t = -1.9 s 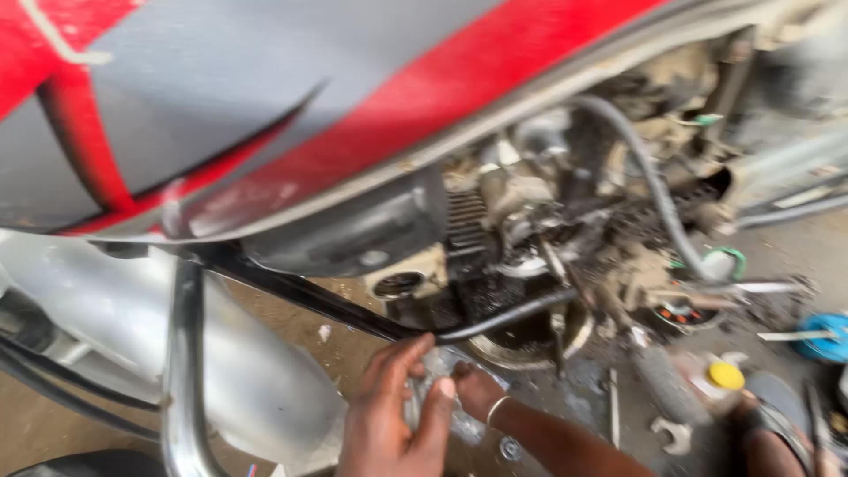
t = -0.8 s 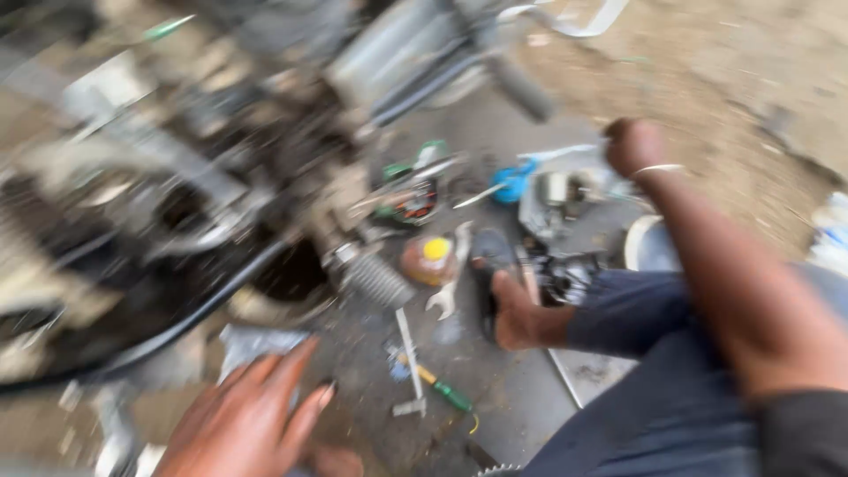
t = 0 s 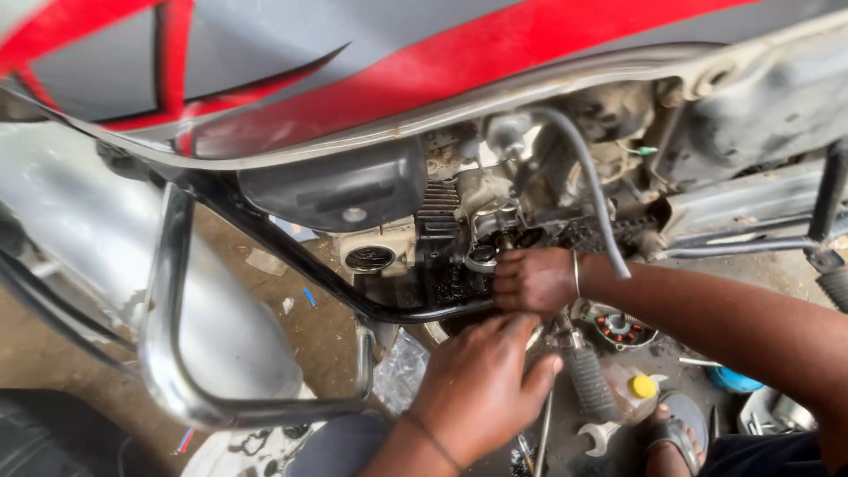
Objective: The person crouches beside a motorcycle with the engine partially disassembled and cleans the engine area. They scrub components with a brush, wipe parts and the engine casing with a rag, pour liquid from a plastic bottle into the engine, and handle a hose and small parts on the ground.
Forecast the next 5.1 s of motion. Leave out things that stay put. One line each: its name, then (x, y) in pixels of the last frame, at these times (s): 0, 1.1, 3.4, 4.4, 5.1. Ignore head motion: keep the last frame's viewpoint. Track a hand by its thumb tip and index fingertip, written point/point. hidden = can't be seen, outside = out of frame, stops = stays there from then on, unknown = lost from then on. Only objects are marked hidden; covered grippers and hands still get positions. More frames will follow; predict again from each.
dirty beige rag: hidden hidden hidden (539, 474) outside
right hand: (525, 313)/(506, 297) (529, 328)/(512, 300) (509, 254)/(521, 258) outside outside/(502, 464)

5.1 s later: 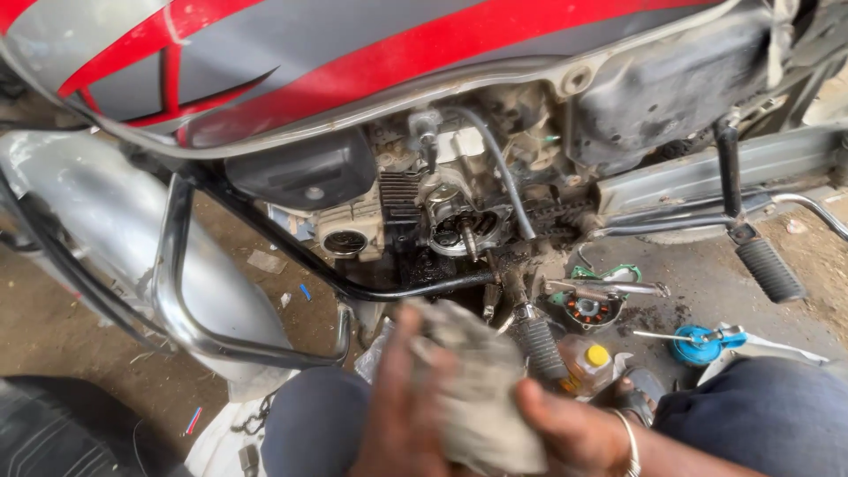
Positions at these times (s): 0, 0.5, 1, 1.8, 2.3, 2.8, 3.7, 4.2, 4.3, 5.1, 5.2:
dirty beige rag: (474, 391) (480, 456) (454, 430) (345, 232) (376, 244) (361, 240) (336, 269) (348, 258) (357, 259) (360, 245) (360, 273)
left hand: (518, 440)/(468, 375) (438, 454)/(436, 435) unknown
right hand: (517, 393)/(440, 383) (483, 463)/(456, 421) (467, 407)/(445, 381) (339, 246)/(349, 228) (400, 274)/(385, 255) (381, 280)/(366, 238) (361, 238)/(342, 235) (363, 273)/(369, 270) (379, 283)/(387, 275) (359, 287)/(368, 239) (355, 278)/(369, 236)

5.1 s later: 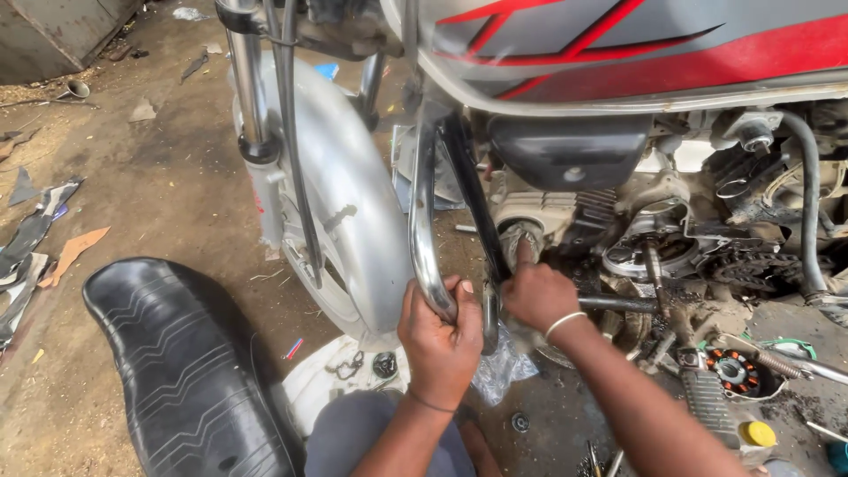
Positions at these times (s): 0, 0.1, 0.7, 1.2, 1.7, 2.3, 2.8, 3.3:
dirty beige rag: (521, 246) (509, 274) (602, 296) (569, 279) (621, 306) (639, 284) (558, 331) (567, 286)
left hand: (468, 285)/(456, 285) (462, 285)/(452, 284) (453, 291)/(444, 285) (437, 286)/(434, 279) (449, 288)/(445, 280) (451, 286)/(449, 278) (447, 289)/(445, 281) (451, 299)/(447, 287)
right hand: (512, 289)/(528, 242) (508, 278)/(524, 239) (622, 300)/(611, 289) (575, 284)/(577, 260) (625, 321)/(644, 287) (620, 314)/(648, 287) (584, 317)/(590, 302) (575, 301)/(596, 274)

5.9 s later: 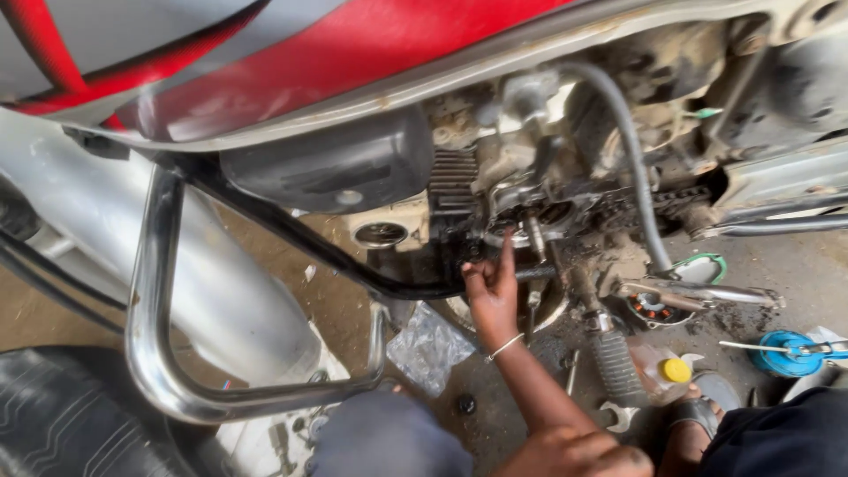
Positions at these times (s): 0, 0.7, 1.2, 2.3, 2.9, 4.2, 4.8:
left hand: outside/(631, 465) (617, 469)/(603, 458) (607, 472)/(594, 460) (606, 474)/(596, 456) outside/(601, 462) (610, 476)/(599, 454) (590, 476)/(590, 445)
right hand: (468, 272)/(513, 234) (452, 278)/(484, 230) (478, 268)/(510, 239) (481, 262)/(504, 233) (464, 270)/(501, 229) (480, 267)/(504, 235) (468, 278)/(499, 237)

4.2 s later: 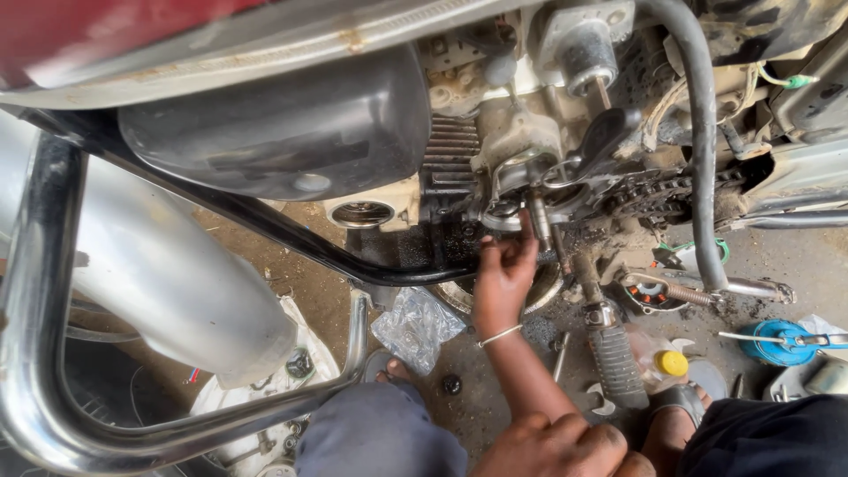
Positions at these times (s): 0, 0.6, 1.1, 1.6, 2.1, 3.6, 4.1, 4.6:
plastic bottle with yellow cap: (656, 366) (656, 366) (656, 366) (656, 366) (656, 366) (656, 366) (613, 364) (697, 389)
left hand: outside/(618, 467) outside/(604, 452) outside/(597, 458) outside/(594, 463) outside/(610, 472) unknown
right hand: (489, 244)/(519, 210) (475, 256)/(514, 211) (476, 253)/(495, 213) (474, 246)/(505, 212) (476, 248)/(508, 211) (406, 451)/(394, 417) (637, 369)/(645, 343) (711, 391)/(750, 360)

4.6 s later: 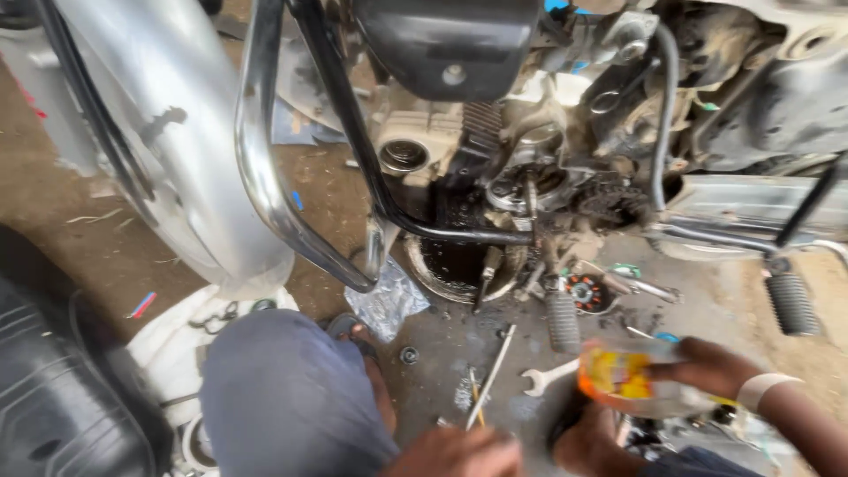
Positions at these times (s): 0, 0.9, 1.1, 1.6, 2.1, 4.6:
plastic bottle with yellow cap: (643, 376) (606, 174) (607, 187) (621, 197) (629, 203) (510, 262)
left hand: outside/(502, 470) (562, 219)/(540, 133) (566, 216)/(548, 146) (567, 215)/(562, 148) (564, 218)/(576, 152) (649, 223)/(722, 157)
right hand: (653, 373)/(681, 358) (560, 214)/(561, 180) (557, 228)/(554, 202) (561, 232)/(585, 192) (555, 234)/(582, 197) (485, 290)/(524, 213)

